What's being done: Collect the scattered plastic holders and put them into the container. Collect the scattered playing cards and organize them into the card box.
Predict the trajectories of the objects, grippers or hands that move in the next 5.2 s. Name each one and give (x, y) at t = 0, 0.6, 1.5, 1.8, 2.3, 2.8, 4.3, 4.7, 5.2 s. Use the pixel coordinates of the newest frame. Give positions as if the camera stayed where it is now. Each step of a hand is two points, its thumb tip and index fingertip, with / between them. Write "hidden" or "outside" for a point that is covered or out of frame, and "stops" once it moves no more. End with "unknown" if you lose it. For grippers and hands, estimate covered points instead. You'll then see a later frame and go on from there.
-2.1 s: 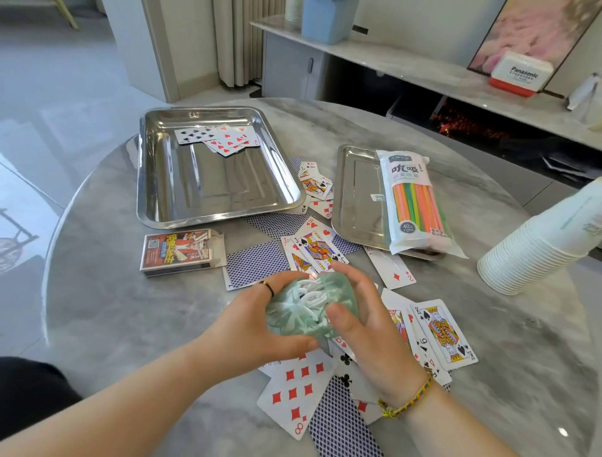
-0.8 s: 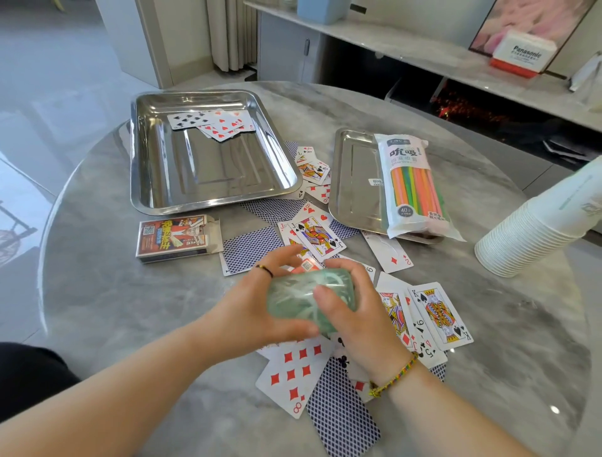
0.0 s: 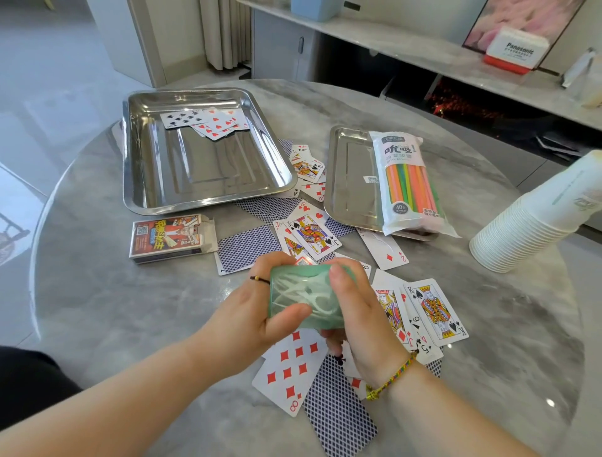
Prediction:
green plastic container: (309, 296) (306, 302) (307, 302) (307, 301) (357, 229) (365, 140) (359, 133) stops
large steel tray: (203, 148) (203, 148) (203, 148) (203, 148) (203, 148) (203, 148) (203, 148) (181, 150) (172, 129)
pile of playing cards: (339, 335) (339, 335) (339, 335) (339, 335) (339, 335) (339, 335) (339, 335) (274, 213) (263, 228)
left hand: (305, 311)/(298, 270) (303, 317)/(293, 282) (308, 277)/(307, 280) (305, 314)/(295, 274) (276, 254)/(269, 225) (269, 235)/(268, 252) (232, 209)/(229, 177) (218, 206)/(224, 198) (191, 163)/(198, 153)
right hand: (324, 268)/(312, 270) (320, 261)/(306, 278) (314, 294)/(309, 271) (312, 267)/(309, 274) (352, 217)/(374, 195) (356, 130)/(377, 113) (282, 172)/(286, 154) (276, 172)/(288, 155) (243, 216)/(244, 188)

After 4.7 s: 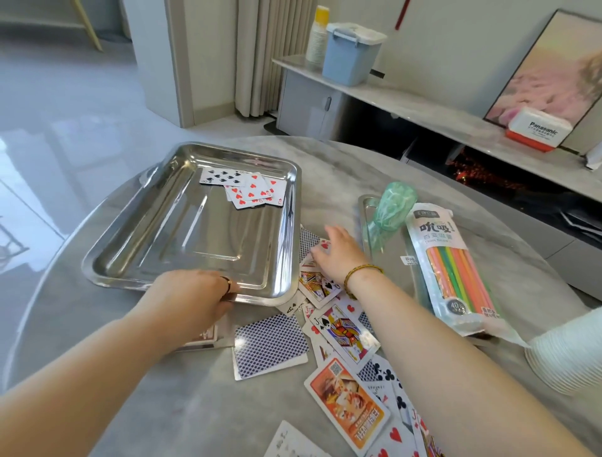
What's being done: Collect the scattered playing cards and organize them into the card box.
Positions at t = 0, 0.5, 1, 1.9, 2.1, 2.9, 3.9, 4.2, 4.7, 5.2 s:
large steel tray: (212, 220) (204, 194) (217, 211) stops
pile of playing cards: (339, 353) (308, 358) (318, 401) (326, 435) (323, 449) outside outside stops
ace of diamonds card: hidden hidden hidden hidden hidden (253, 454) (245, 374) (234, 384) (224, 369) (235, 341)
king of clubs card: hidden hidden hidden hidden (358, 337) (358, 337) (376, 409) (392, 425) (407, 401) (420, 364)
left hand: (246, 289)/(251, 276) (222, 238)/(230, 224) (269, 292)/(278, 257) (306, 432)/(307, 354) (302, 441)/(301, 359) outside (249, 406)/(265, 344) (243, 430)/(237, 358) (243, 373)/(227, 359) (230, 328)/(232, 321)
right hand: (309, 245)/(321, 225) (269, 297)/(272, 259) (310, 296)/(338, 263) (331, 333)/(352, 298) (318, 373)/(320, 328) (412, 401)/(385, 376) (369, 419)/(380, 377) (382, 452)/(389, 384) (403, 385)/(408, 378) (424, 354)/(441, 364)

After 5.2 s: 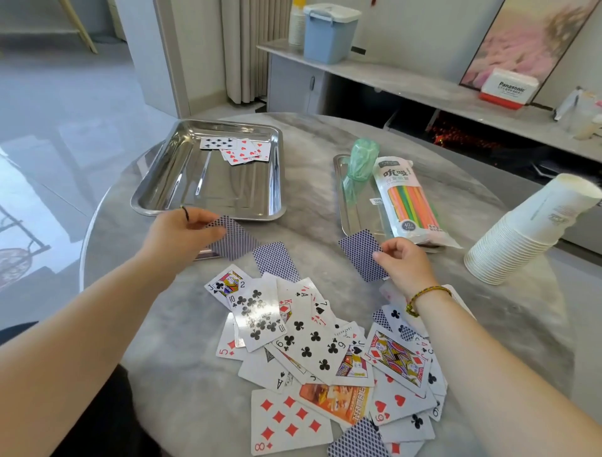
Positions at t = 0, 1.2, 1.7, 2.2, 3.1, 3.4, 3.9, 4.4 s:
ace of diamonds card: (230, 238) (257, 320) stops
king of clubs card: (365, 254) (337, 324) stops
ten of hearts card: (276, 261) (281, 272) (276, 267) (275, 263) (293, 365) stops
ten of diamonds card: (358, 441) (358, 441) (358, 441) (358, 441) (371, 444) (370, 367) (378, 364) (378, 364)
queen of spades card: hidden (384, 315) (384, 315) (384, 315) (384, 315) (384, 315) (384, 315) (414, 303)
left hand: (225, 227)/(226, 220) (265, 268)/(294, 257) (264, 277)/(282, 250) (265, 268)/(274, 252) (296, 380)/(309, 360) (321, 306)/(328, 302) (399, 321)/(383, 290) (413, 329)/(397, 295)
right hand: (369, 250)/(376, 249) (384, 301)/(362, 285) (387, 328)/(369, 295) (379, 320)/(371, 279) outside (387, 331)/(381, 334) (418, 334)/(414, 301) (420, 339)/(428, 304)

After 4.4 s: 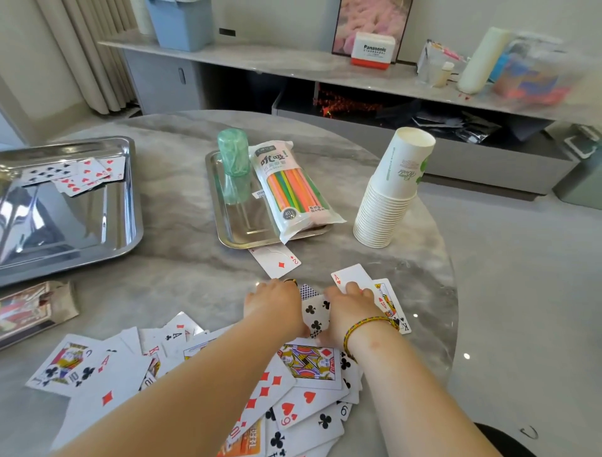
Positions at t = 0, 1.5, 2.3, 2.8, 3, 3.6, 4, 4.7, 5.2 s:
pile of playing cards: (245, 382) (245, 382) (245, 382) (245, 382) (245, 382) (235, 382) (238, 374) (228, 370) (207, 375)
king of clubs card: (218, 356) (218, 356) (218, 356) (218, 356) (218, 356) (218, 356) (247, 328) (217, 280) (217, 280)
ten of hearts card: (165, 434) (165, 434) (165, 434) (165, 434) (165, 434) (154, 424) hidden hidden hidden
queen of spades card: (309, 294) (299, 306) (299, 306) (274, 287) (243, 355) (217, 391) (213, 385) (96, 439) (96, 439)
left hand: (311, 324)/(291, 291) (315, 324)/(292, 282) (314, 321)/(298, 271) (270, 287)/(266, 291) (240, 355)/(247, 357) (149, 430)/(85, 383) (192, 377)/(150, 332) outside/(230, 349) outside/(233, 372)
right hand: (318, 332)/(323, 290) (307, 291)/(299, 279) (314, 277)/(307, 276) (320, 243)/(312, 238) (349, 284)/(366, 265) (340, 343)/(364, 316) (286, 356)/(293, 324) (294, 322)/(298, 298) (288, 323)/(290, 300)

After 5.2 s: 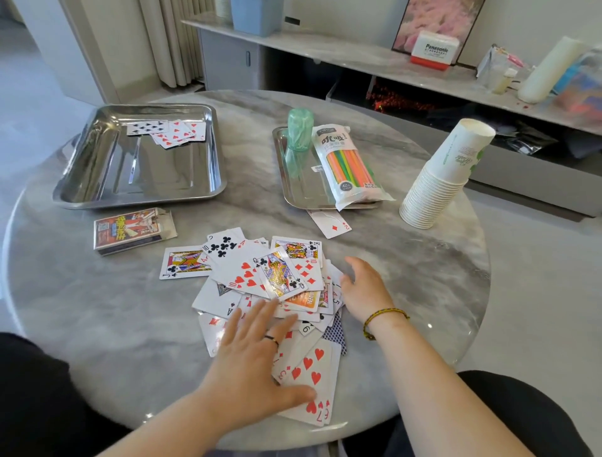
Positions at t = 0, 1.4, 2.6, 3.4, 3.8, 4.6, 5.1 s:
pile of playing cards: (273, 297) (258, 265) (253, 268) (253, 268) (248, 266) (245, 270) (253, 282)
small bunch of spade cards: (335, 332) (298, 342) (324, 415) (333, 390) (303, 274) (260, 275) (250, 291)
left hand: (316, 394)/(300, 291) (272, 322)/(265, 322) (260, 320)/(267, 281) (263, 317)/(266, 280) (219, 265)/(207, 240) (230, 266)/(190, 229) (247, 277)/(195, 234)
right hand: (342, 269)/(342, 254) outside/(307, 350) outside/(329, 410) (351, 393)/(347, 400) (311, 269)/(306, 244) (282, 262)/(282, 236) (283, 247)/(282, 229)

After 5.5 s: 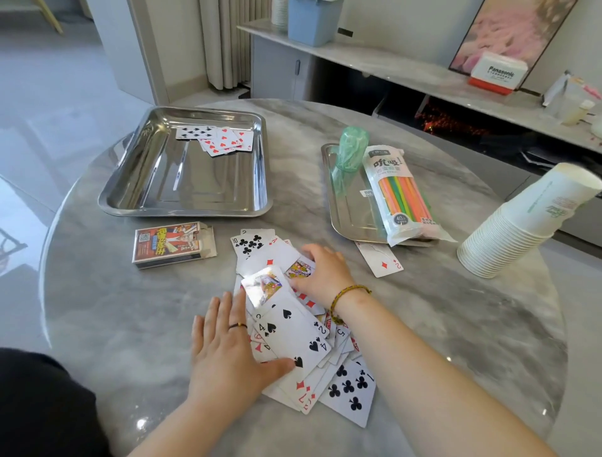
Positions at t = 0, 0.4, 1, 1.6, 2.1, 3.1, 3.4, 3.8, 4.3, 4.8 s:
pile of playing cards: (292, 320) (293, 324) (295, 326) (294, 328) (296, 321) (323, 264) (351, 294) (356, 292) (370, 286) (354, 296)
small bunch of spade cards: (294, 335) (293, 327) (294, 326) (295, 328) (296, 320) (322, 260) (355, 298) (359, 296) (355, 296) (350, 296)
left hand: (293, 338)/(227, 272) (293, 330)/(230, 265) (294, 330)/(228, 269) (298, 336)/(237, 266) (292, 333)/(239, 255) (305, 289)/(300, 277) (325, 288)/(313, 274) (342, 302)/(329, 279) (357, 283)/(354, 262) (351, 300)/(352, 282)
right hand: (288, 274)/(297, 245) (260, 246)/(260, 226) (268, 260)/(279, 252) (300, 310)/(306, 293) (306, 336)/(307, 319) (311, 275)/(322, 267) (370, 240)/(377, 225) (393, 259)/(402, 280) (366, 249)/(376, 222) (382, 273)/(378, 268)

